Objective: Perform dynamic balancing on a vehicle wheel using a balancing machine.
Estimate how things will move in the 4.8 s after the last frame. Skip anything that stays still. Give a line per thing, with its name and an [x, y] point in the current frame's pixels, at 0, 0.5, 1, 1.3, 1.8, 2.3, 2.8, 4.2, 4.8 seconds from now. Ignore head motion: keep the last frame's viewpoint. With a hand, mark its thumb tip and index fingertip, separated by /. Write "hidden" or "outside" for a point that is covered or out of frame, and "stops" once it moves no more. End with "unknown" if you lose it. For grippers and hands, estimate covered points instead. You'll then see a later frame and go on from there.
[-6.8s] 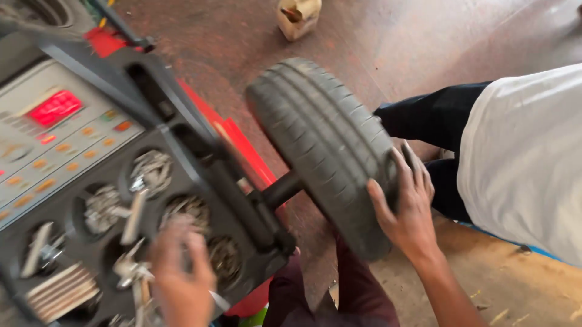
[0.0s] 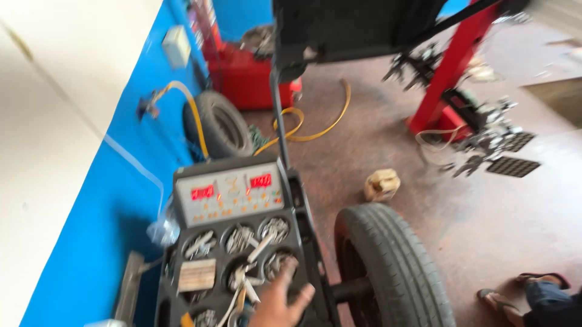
car wheel with black tyre and steel rim: [393, 271] [393, 271] [393, 271] [393, 271] [393, 271] [393, 271] [393, 258] [373, 257] [372, 259]
metal wheel weight pliers: [242, 289] [242, 289] [242, 289] [242, 289] [234, 263] [276, 275] [354, 295] [373, 300] [376, 307]
left hand: [308, 292]/[290, 262] [341, 22]/outside [236, 253]/[228, 252] [225, 300]/[217, 292] [210, 279]/[207, 272] [269, 282]/[277, 288] [356, 295]/[360, 297] [372, 300]/[380, 305] [374, 304]/[382, 318]

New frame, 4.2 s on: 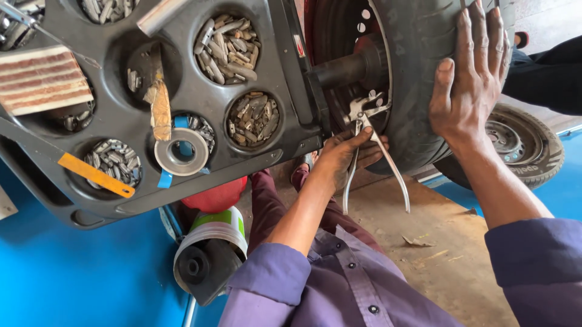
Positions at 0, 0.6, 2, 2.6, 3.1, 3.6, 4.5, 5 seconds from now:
car wheel with black tyre and steel rim: [405, 73] [405, 78] [426, 70] [426, 70] [426, 70] [437, 73] [420, 72] [427, 67]
metal wheel weight pliers: [363, 125] [359, 130] [344, 143] [263, 178] [355, 162] [475, 22] outside outside
left hand: [366, 128]/[372, 131] [361, 129]/[364, 140] [346, 158]/[346, 150] [272, 176]/[277, 175] [355, 188]/[358, 174] [388, 143]/[374, 125] [368, 160]/[362, 141] [372, 157]/[364, 143]
right hand: [447, 61]/[465, 14] [433, 93]/[467, 49] [328, 181]/[330, 180] [313, 223]/[291, 227] [362, 213]/[355, 215] [469, 55]/[512, 40] [471, 18]/outside [492, 22]/[515, 16]

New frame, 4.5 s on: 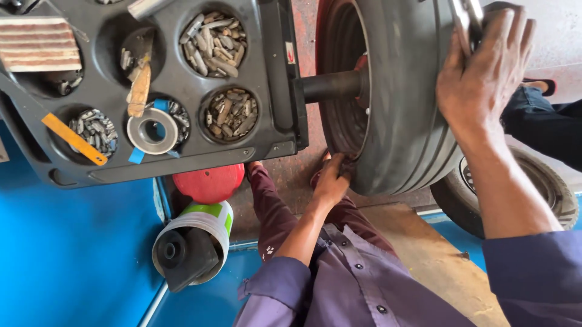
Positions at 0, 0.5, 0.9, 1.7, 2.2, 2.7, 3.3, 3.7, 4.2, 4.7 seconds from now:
car wheel with black tyre and steel rim: [396, 91] [406, 86] [384, 42] [399, 77] [382, 61] [408, 66] [341, 95] stops
metal wheel weight pliers: [467, 18] [499, 24] [450, 121] [408, 134] [405, 140] [437, 138] [240, 66] [20, 49] outside outside
left hand: [348, 173]/[347, 153] [349, 170]/[348, 155] [377, 152]/[325, 131] [429, 33]/[378, 41] [391, 48]/[360, 54] outside/[384, 7] [294, 178]/[310, 175] [174, 215]/[196, 208] unknown
right hand: [462, 44]/[515, 11] [478, 50]/[505, 48] [435, 153]/[446, 123] [417, 153]/[412, 127] [417, 156]/[415, 139] [437, 152]/[443, 136] [267, 118]/[283, 97] [99, 94]/[78, 41] outside unknown

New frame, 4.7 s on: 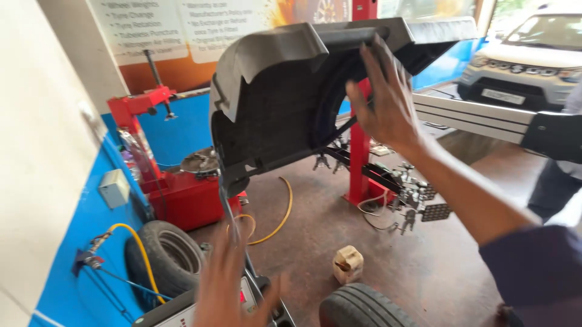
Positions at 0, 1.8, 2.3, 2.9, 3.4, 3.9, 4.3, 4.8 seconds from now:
dark grey plastic wheel guard hood: [309, 91] hidden outside outside outside outside outside outside

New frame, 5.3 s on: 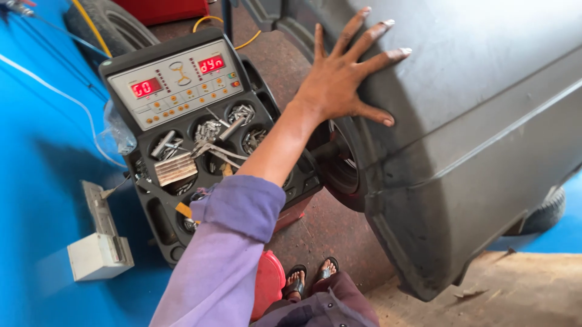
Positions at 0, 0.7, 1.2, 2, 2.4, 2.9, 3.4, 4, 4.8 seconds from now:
right hand: outside/[460, 285] outside/[438, 278] [409, 214]/[441, 168] [400, 158]/[437, 109] [400, 160]/[438, 112] [399, 165]/[438, 116] [400, 165]/[437, 116] [398, 169]/[436, 120] [401, 170]/[436, 122]

